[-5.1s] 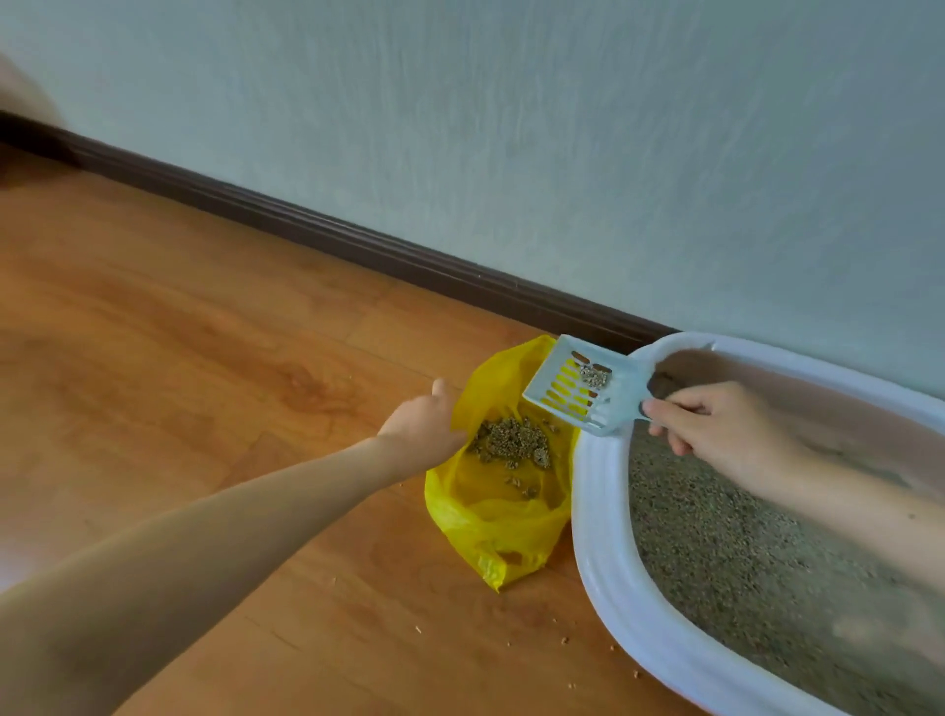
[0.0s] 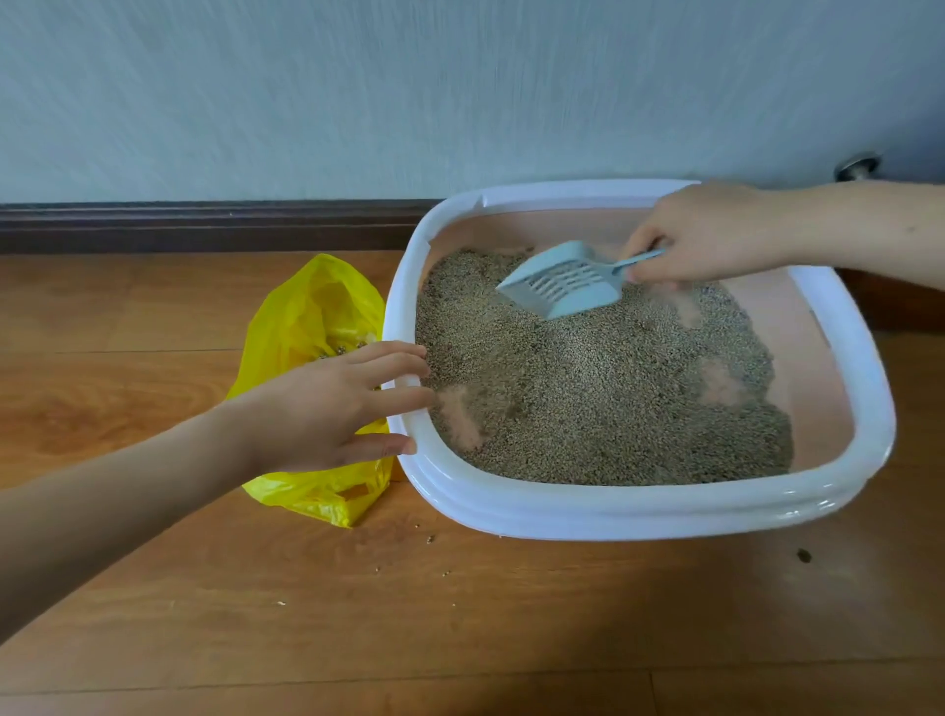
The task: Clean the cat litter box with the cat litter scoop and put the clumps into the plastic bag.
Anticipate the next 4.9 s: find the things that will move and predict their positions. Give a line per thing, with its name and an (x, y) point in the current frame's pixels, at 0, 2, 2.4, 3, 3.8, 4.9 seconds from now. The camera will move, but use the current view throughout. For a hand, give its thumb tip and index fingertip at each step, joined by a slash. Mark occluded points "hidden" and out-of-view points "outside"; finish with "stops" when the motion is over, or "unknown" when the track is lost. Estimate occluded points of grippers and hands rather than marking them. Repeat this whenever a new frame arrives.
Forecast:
light blue slotted litter scoop: (573, 279) hidden (498, 260) (530, 332) (525, 363) (313, 313)
left hand: (418, 439)/(430, 396) (416, 437)/(427, 394) (416, 438)/(428, 397) (416, 439)/(430, 394) (416, 438)/(430, 395) (257, 399)/(239, 346)

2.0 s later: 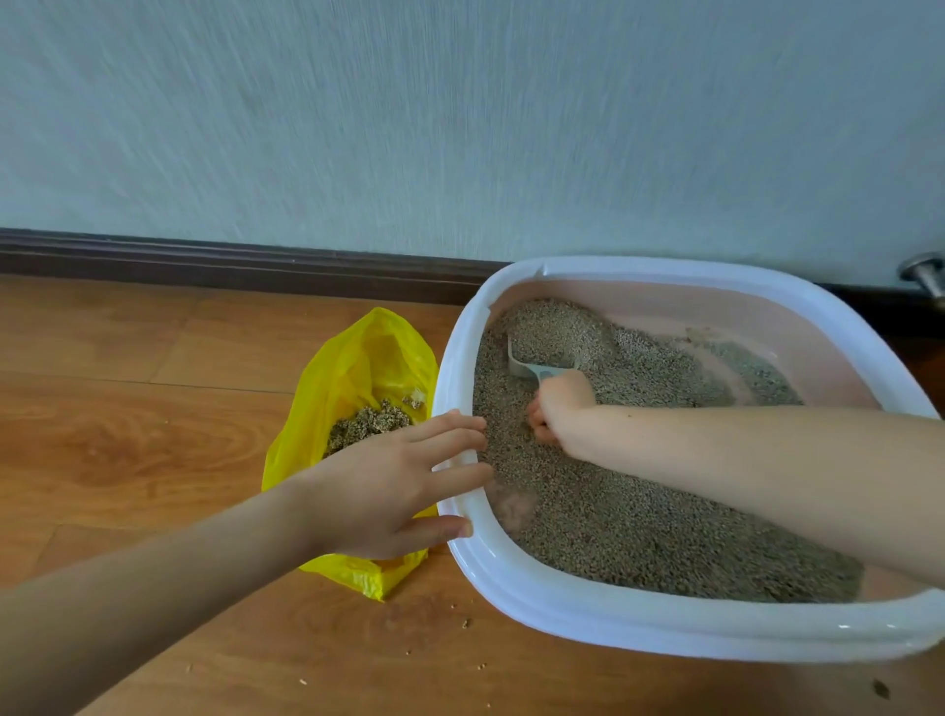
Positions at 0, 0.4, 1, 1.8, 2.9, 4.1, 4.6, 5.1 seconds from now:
light blue slotted litter scoop: hidden (557, 331) (594, 413) (589, 448) (378, 377) (464, 334) (618, 447) (572, 429)
left hand: (471, 518)/(482, 469) (471, 519)/(483, 472) (472, 521)/(485, 469) (472, 519)/(485, 470) (303, 453)/(291, 396) (374, 443)/(390, 413) (473, 526)/(493, 482) (473, 522)/(489, 479)

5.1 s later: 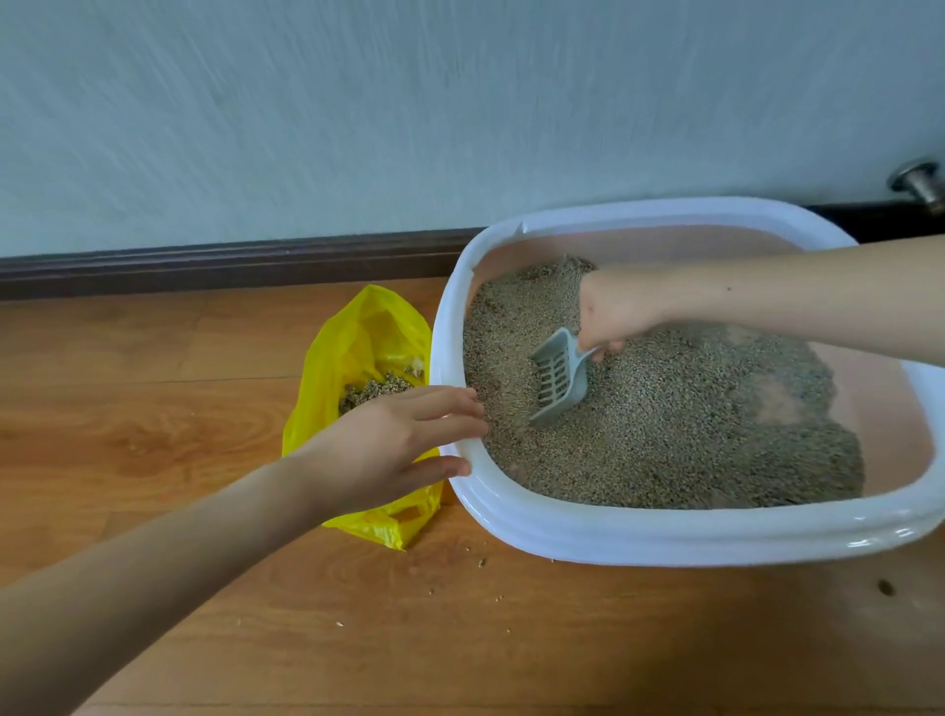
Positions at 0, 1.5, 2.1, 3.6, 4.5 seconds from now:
light blue slotted litter scoop: (561, 373) (553, 414) (542, 451) (524, 304) (566, 402)
right hand: (582, 352)/(602, 361) (613, 418)/(618, 448) (578, 453)/(590, 478) (564, 321)/(563, 352) (618, 405)/(642, 447)

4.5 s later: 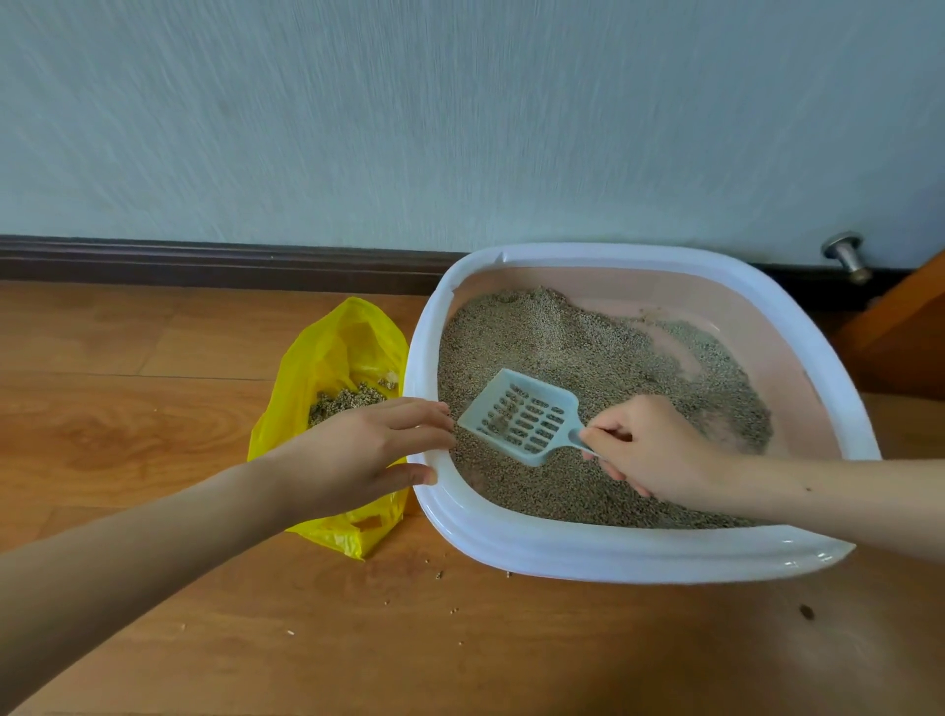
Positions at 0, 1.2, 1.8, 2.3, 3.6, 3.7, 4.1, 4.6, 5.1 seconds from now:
light blue slotted litter scoop: (532, 421) (377, 350) (360, 351) (518, 299) (602, 392) (590, 399) (525, 450) (490, 398) (494, 356)
left hand: (435, 470)/(456, 440) (314, 473)/(319, 435) (318, 472)/(321, 439) (398, 446)/(411, 394) (431, 459)/(444, 428) stops
right hand: (579, 427)/(598, 467) (427, 339)/(466, 359) (476, 368)/(455, 370) (556, 309)/(562, 340) (644, 355)/(657, 382) (636, 365)/(652, 391) (567, 450)/(562, 459) (517, 426)/(504, 431) (506, 370)/(501, 389)

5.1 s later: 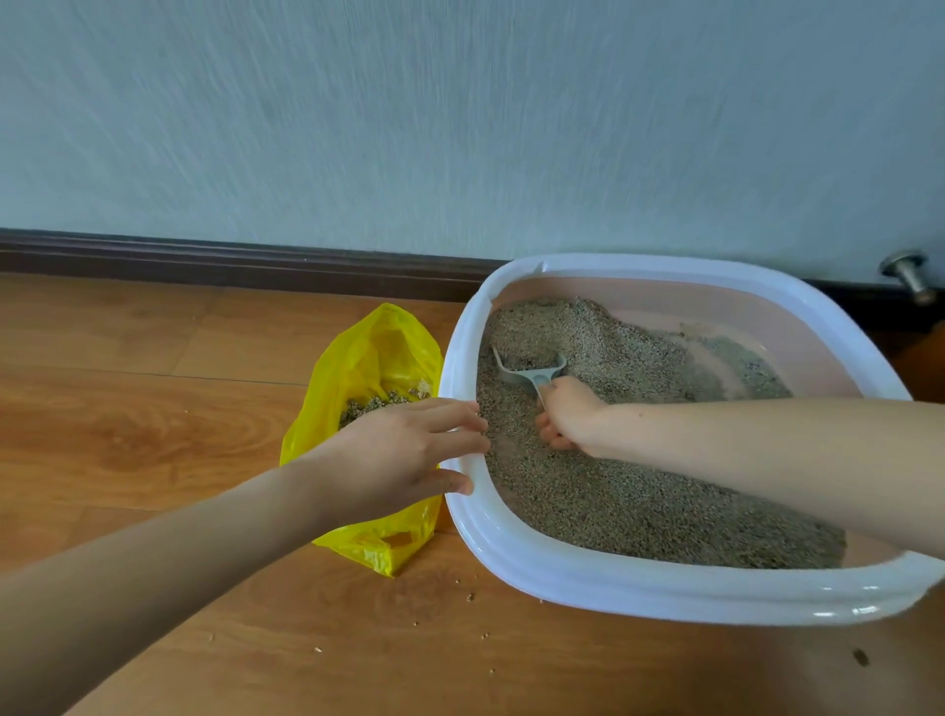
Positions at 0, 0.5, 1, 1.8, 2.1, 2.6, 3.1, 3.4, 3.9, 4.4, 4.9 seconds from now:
light blue slotted litter scoop: (532, 371) (581, 383) (589, 415) (566, 441) (569, 432) (478, 323) (381, 352) (386, 360) (392, 371) (435, 319) (634, 424)
right hand: (542, 386)/(539, 406) (612, 412)/(613, 438) (635, 450)/(644, 483) (624, 472)/(639, 505) (624, 465)/(639, 497) (531, 345)/(549, 384) (512, 383)/(477, 372) (521, 394)/(477, 388) (539, 386)/(496, 382) (487, 320)/(499, 356) (670, 393)/(720, 416)

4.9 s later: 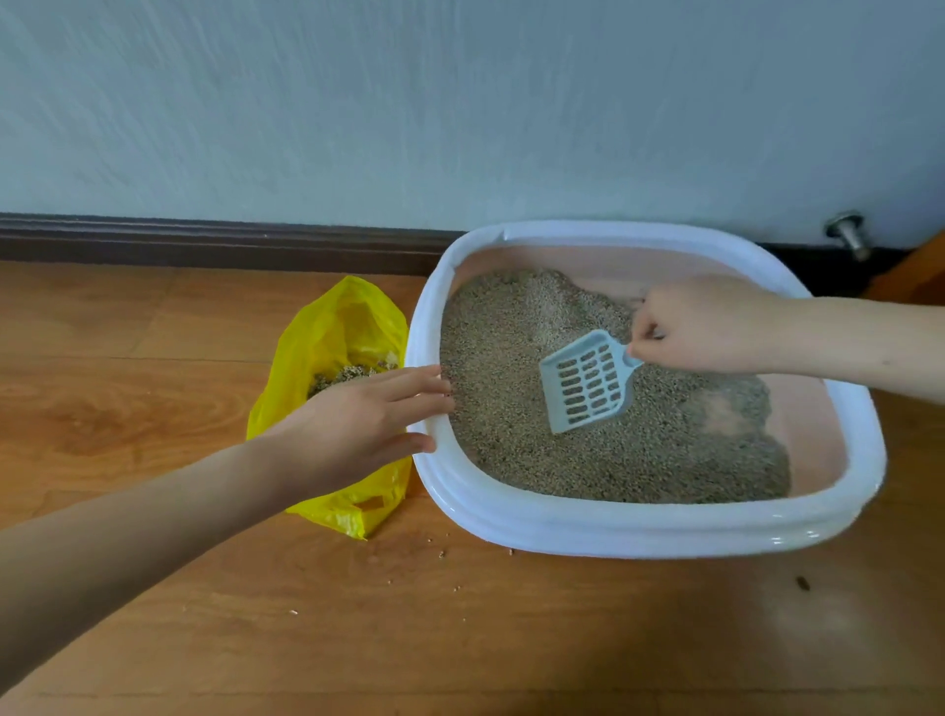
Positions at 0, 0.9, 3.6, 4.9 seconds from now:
light blue slotted litter scoop: (591, 378) (569, 389) (548, 335) (505, 376)
left hand: (432, 440)/(449, 405) (434, 438)/(448, 403) (455, 434)/(459, 403) (455, 443)/(449, 361)
right hand: (624, 346)/(669, 365) (590, 341)/(623, 342) (570, 299)/(609, 293) (549, 365)/(569, 389)

